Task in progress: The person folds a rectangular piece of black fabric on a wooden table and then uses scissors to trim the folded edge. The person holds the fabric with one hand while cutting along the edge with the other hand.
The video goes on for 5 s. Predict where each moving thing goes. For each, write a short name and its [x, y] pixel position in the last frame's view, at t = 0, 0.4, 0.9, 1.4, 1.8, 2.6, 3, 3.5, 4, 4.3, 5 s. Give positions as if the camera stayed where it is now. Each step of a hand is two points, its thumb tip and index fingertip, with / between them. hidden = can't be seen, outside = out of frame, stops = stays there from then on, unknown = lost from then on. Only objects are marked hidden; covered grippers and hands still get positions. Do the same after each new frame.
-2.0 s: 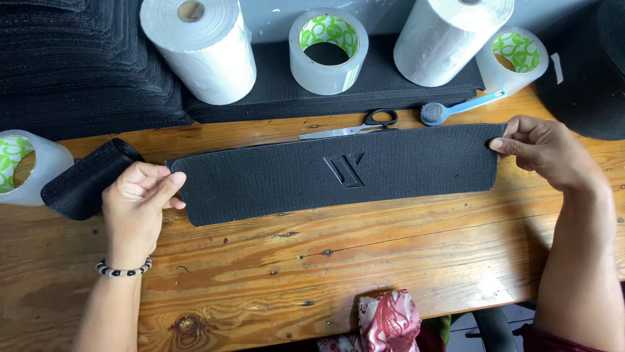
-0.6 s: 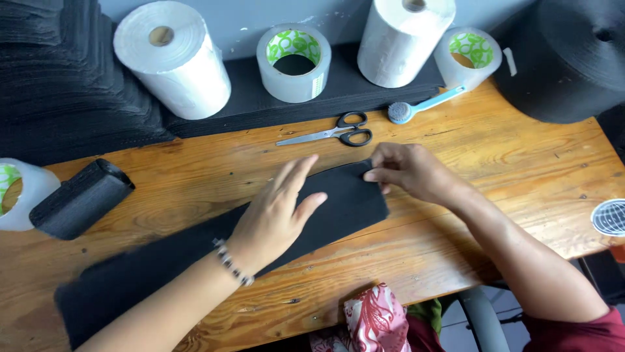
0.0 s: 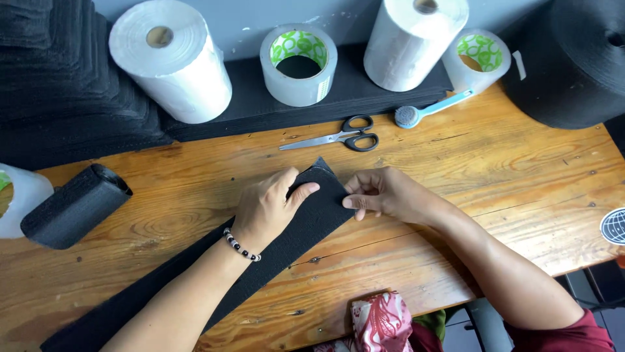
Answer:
black fabric strips with logo cutout: [221, 278] [225, 272] [227, 273] [227, 276] [228, 276] [253, 247] [326, 182] [358, 155] [363, 154] stops
left hand: [315, 186]/[295, 187] [311, 188]/[293, 190] [312, 190]/[298, 186] [313, 193]/[299, 189] [314, 197]/[302, 190] [299, 219]/[266, 202] [240, 217]/[229, 192] [214, 174]/[194, 178] [218, 171]/[199, 176] [221, 169]/[203, 154] [230, 191]/[211, 148]
right hand: [346, 207]/[344, 202] [345, 209]/[346, 204] [336, 200]/[336, 200] [337, 206]/[342, 200] [336, 204]/[341, 204] [375, 167]/[381, 174] [473, 124]/[484, 142] [502, 120]/[515, 137] [495, 122]/[507, 138] [495, 124]/[501, 138] [494, 127]/[494, 136]

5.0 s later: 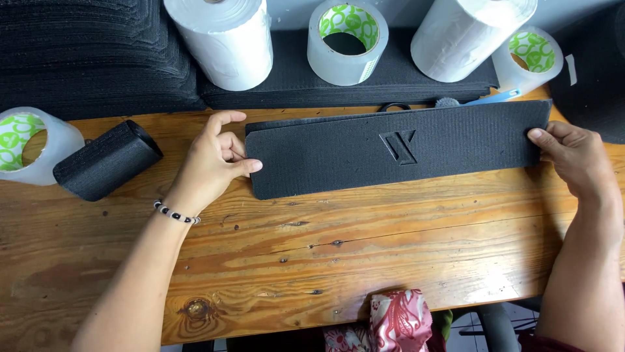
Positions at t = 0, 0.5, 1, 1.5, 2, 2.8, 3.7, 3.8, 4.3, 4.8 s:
left hand: [258, 166]/[244, 120] [260, 161]/[245, 165] [260, 160]/[240, 163] [261, 162]/[242, 167] [261, 160]/[244, 161] [255, 148]/[244, 156] [260, 160]/[252, 163] [262, 161]/[253, 163] stops

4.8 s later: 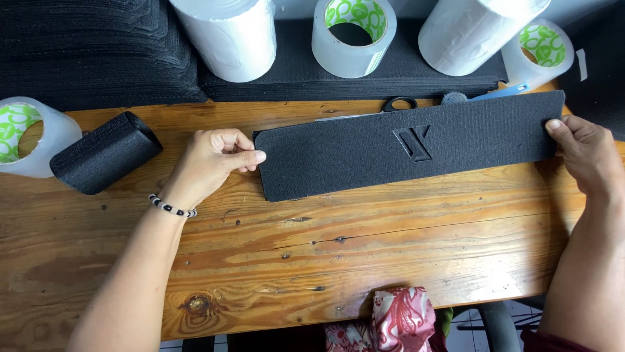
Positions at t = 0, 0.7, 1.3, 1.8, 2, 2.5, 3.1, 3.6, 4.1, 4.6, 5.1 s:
black fabric strips with logo cutout: [412, 144] [403, 145] [362, 144] [307, 171] [301, 174] [300, 174] [285, 202] [232, 239] [230, 231] [229, 225] [228, 224]
left hand: [264, 157]/[256, 162] [258, 156]/[252, 162] [203, 146]/[193, 151] [131, 197]/[122, 205] [129, 201]/[117, 205] [128, 200]/[115, 204] [122, 230]/[109, 228] [318, 201]/[315, 151] [381, 169]/[374, 167] [373, 170]/[363, 170] [368, 165]/[357, 164]
right hand: [550, 121]/[546, 136] [545, 123]/[561, 149] [514, 130]/[538, 155] [475, 149]/[497, 170] [471, 152]/[493, 172] [473, 153]/[489, 171] [440, 174]/[461, 193] [400, 191]/[422, 207] [382, 187]/[389, 203] [379, 186]/[389, 202] [378, 196]/[379, 207]

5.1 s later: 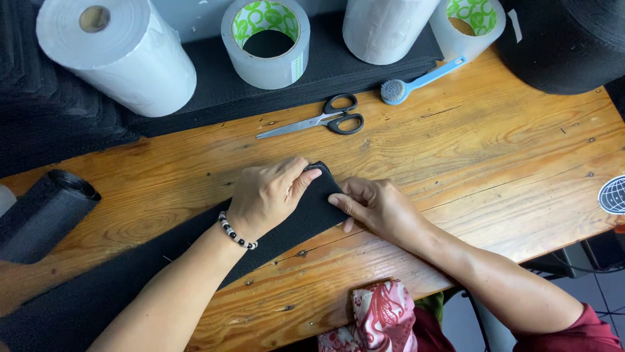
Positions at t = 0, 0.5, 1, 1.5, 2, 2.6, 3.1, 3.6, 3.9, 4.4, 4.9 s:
left hand: [316, 173]/[306, 173] [327, 185]/[306, 170] [321, 185]/[302, 179] [318, 174]/[307, 179] [313, 172]/[304, 175] [313, 169]/[302, 176] [294, 157]/[287, 143] [295, 157]/[291, 154] [293, 156]/[300, 154] [289, 160]/[292, 142] [293, 163]/[289, 125]
right hand: [333, 201]/[338, 211] [337, 201]/[341, 210] [336, 202]/[341, 209] [334, 200]/[342, 208] [333, 200]/[342, 207] [333, 201]/[338, 207] [322, 188]/[328, 195] stops

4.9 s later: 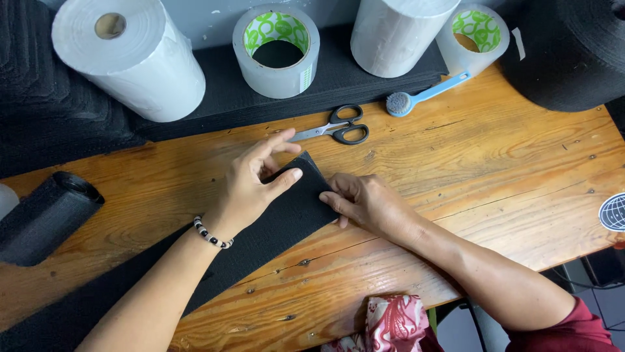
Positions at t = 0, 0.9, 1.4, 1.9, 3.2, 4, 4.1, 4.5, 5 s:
black fabric strips with logo cutout: [174, 270] [175, 268] [175, 268] [171, 267] [168, 265] [171, 267] [171, 266] [169, 268] [145, 286]
left hand: [297, 171]/[294, 133] [303, 175]/[298, 175] [308, 174]/[303, 169] [297, 164]/[293, 160] [296, 166]/[279, 155] [293, 165]/[294, 161] [294, 164]/[295, 160] [291, 166]/[291, 162] [266, 173]/[267, 172]
right hand: [325, 198]/[332, 206] [327, 196]/[331, 205] [325, 199]/[328, 207] [322, 192]/[327, 205] [321, 191]/[328, 201] [322, 194]/[325, 199] [323, 191]/[324, 196] [361, 134]/[356, 115] [351, 145]/[349, 126]

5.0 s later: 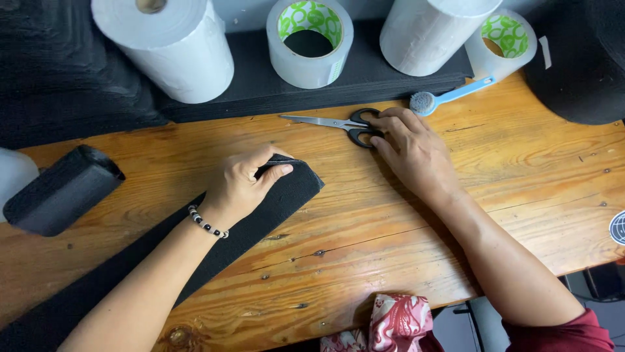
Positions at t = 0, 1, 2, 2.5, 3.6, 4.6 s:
black-handled scissors: [342, 124] [340, 165] [327, 187] stops
left hand: [287, 162]/[288, 160] [277, 159]/[276, 156] [265, 148]/[264, 146] stops
right hand: [371, 140]/[371, 121] [346, 194]/[344, 196] [334, 214]/[343, 214] stops

